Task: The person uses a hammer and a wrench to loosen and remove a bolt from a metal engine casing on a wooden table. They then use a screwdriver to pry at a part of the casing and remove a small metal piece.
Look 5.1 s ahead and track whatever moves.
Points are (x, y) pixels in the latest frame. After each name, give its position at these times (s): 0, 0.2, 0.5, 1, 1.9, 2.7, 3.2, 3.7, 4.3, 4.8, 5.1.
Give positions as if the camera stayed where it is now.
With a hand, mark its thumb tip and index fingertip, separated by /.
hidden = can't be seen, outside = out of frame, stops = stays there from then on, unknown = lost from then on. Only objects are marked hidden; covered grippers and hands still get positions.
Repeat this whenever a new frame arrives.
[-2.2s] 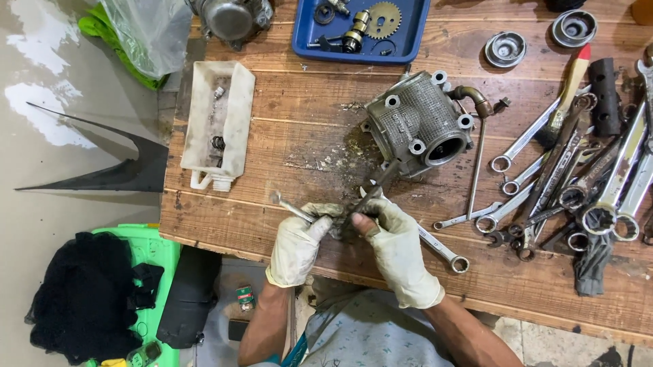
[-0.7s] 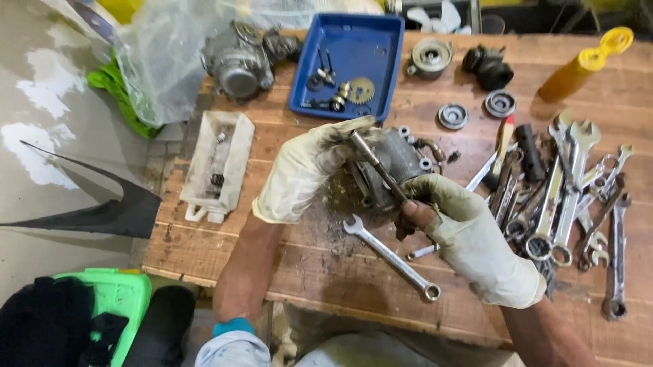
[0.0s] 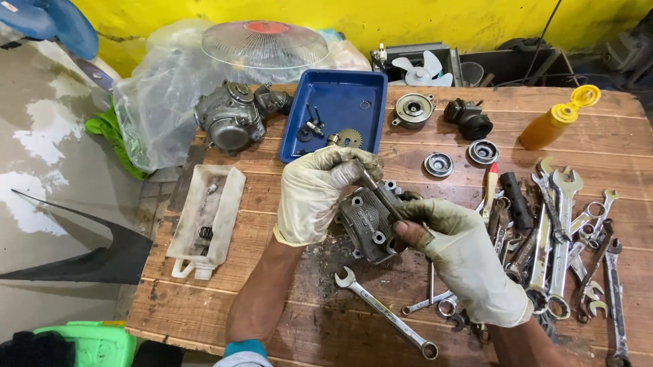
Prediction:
long dark bolt: (390, 207) (386, 203) (382, 200) (383, 198) (384, 200) (448, 158) (450, 200) (449, 211) (449, 221) stops
short steel shaft pin: (366, 177) (363, 176) (358, 177) (357, 175) (354, 176) (351, 150) stops
left hand: (364, 165)/(370, 159) (360, 162)/(365, 158) (358, 161)/(362, 157) (356, 158)/(360, 154) (361, 151)/(355, 147) (358, 148)/(356, 132) (367, 230)/(356, 181) (357, 244)/(362, 239) (381, 242)/(381, 239) (374, 240)/(376, 240) (372, 238)/(375, 240)
right hand: (397, 229)/(394, 209) (394, 222)/(389, 211) (389, 223)/(388, 214) (385, 221)/(385, 213) (375, 222)/(382, 213) (441, 187)/(443, 179) (455, 210)/(457, 207) (432, 233)/(435, 228) (399, 240)/(406, 241) (404, 239)/(410, 250) (396, 255)/(411, 255)

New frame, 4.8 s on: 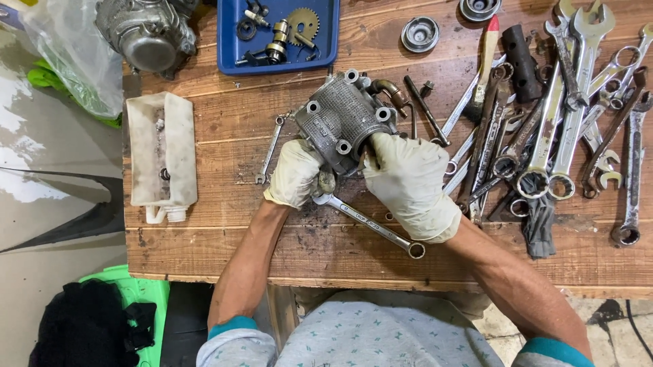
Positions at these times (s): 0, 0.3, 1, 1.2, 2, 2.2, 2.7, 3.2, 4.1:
grey metal cylinder head casing: (345, 122) (346, 122) (350, 124) (348, 123) (345, 123) (342, 121) (332, 121) (335, 119) (332, 101)
short steel shaft pin: (304, 41) (304, 41) (304, 41) (307, 15) outside outside hidden hidden hidden
small metal rocker arm: hidden (380, 156) (317, 41) (298, 34) stops
left hand: (340, 150)/(345, 149) (339, 149)/(344, 150) (326, 143)/(336, 149) (328, 150)/(336, 150) (297, 123)/(297, 97) (288, 143)/(295, 125) (282, 150)/(277, 131) (296, 139)/(286, 110) (316, 134)/(281, 86)
right hand: (373, 143)/(379, 155) (364, 163)/(380, 161) (305, 20)/(302, 10) (307, 12)/outside (368, 178)/(378, 129) (361, 163)/(374, 115) (355, 127)/(368, 88) (347, 138)/(365, 98) (368, 102)/(375, 73)

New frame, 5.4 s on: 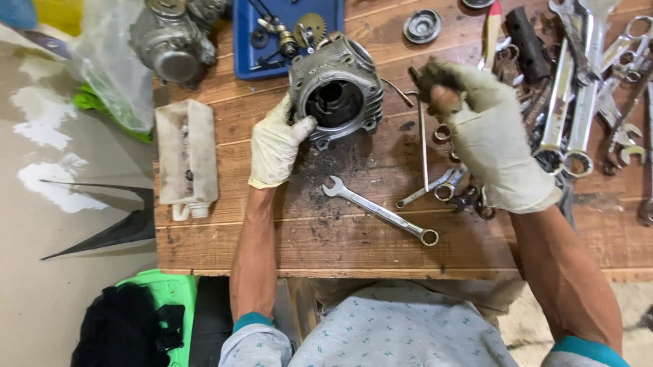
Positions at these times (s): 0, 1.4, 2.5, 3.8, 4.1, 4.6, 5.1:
grey metal cylinder head casing: (336, 90) (344, 112) (344, 112) (345, 97) (345, 97) (346, 98) (352, 107)
long dark bolt: (416, 79) (416, 79) (416, 79) (369, 149) (350, 145) (346, 145) (355, 168)
left hand: (316, 119)/(298, 83) (280, 152)/(264, 152) (276, 149)/(267, 136) (333, 126)/(309, 69) (333, 129)/(307, 69) (333, 135)/(309, 77) (343, 154)/(322, 92)
right hand: (433, 92)/(429, 65) (388, 222)/(381, 202) (441, 160)/(455, 138) (391, 178)/(397, 166) (373, 175)/(379, 161) (363, 167)/(370, 154) (363, 192)/(367, 174)

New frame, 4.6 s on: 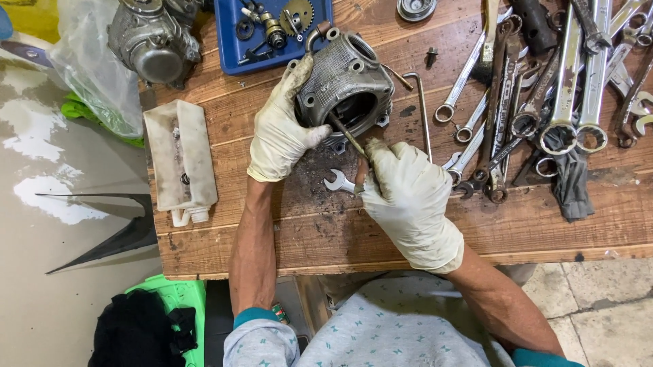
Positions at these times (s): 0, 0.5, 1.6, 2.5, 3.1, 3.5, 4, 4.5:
long dark bolt: (349, 137) (361, 161) (361, 158) (363, 163) stops
left hand: (333, 126)/(304, 65) (345, 146)/(318, 81) (379, 159)/(379, 152) (372, 162)/(378, 159) (372, 159)/(381, 160) (369, 158)/(381, 155) (369, 161)/(379, 162) (373, 158)/(387, 163)
right hand: (368, 159)/(375, 144) (370, 185)/(373, 166) (370, 179)/(373, 171) (374, 192)/(381, 180) (377, 189)/(381, 179) (376, 185)/(378, 175) (377, 190)/(386, 176) (379, 189)/(382, 183)

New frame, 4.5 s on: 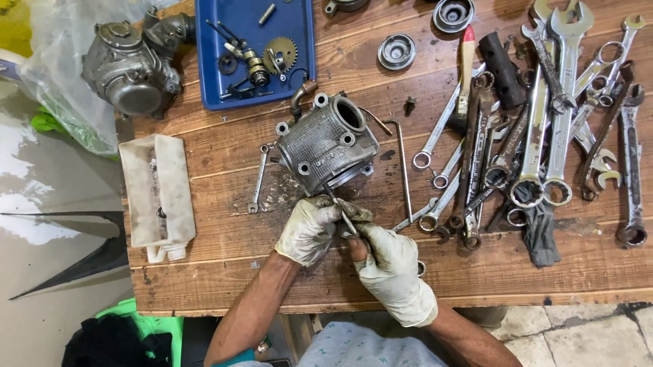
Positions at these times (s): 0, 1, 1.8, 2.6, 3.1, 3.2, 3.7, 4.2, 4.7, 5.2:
right hand: (355, 239)/(359, 232) (354, 239)/(363, 226) (353, 239)/(362, 229) (351, 240)/(360, 224) (358, 241)/(367, 222) (371, 234)/(377, 212) (383, 225)/(371, 203) (371, 230)/(370, 205) (357, 261)/(377, 244) (359, 259)/(372, 238)

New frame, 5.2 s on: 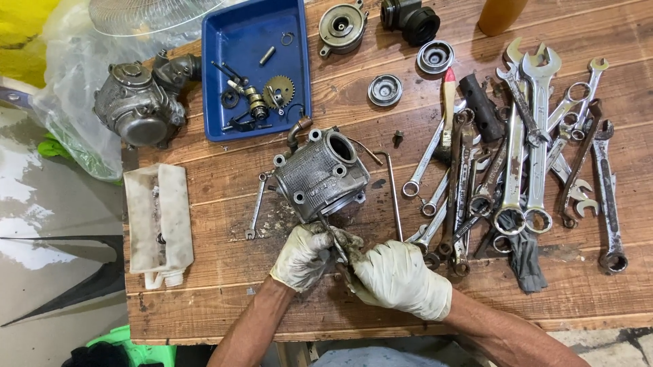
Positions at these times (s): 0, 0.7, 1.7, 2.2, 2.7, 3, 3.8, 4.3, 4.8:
left hand: (343, 234)/(347, 242) (339, 235)/(353, 241) (341, 235)/(355, 239) (340, 238)/(345, 240) (334, 238)/(345, 234) (330, 238)/(347, 238) (330, 239)/(340, 241) (335, 236)/(345, 235) (335, 236)/(352, 241)
right hand: (350, 286)/(364, 266) (346, 282)/(364, 268) (343, 271)/(365, 266) (334, 257)/(353, 223) (239, 142)/(224, 103) (326, 105)/(351, 66) (342, 214)/(352, 202) (340, 271)/(349, 258) (339, 263)/(351, 263)

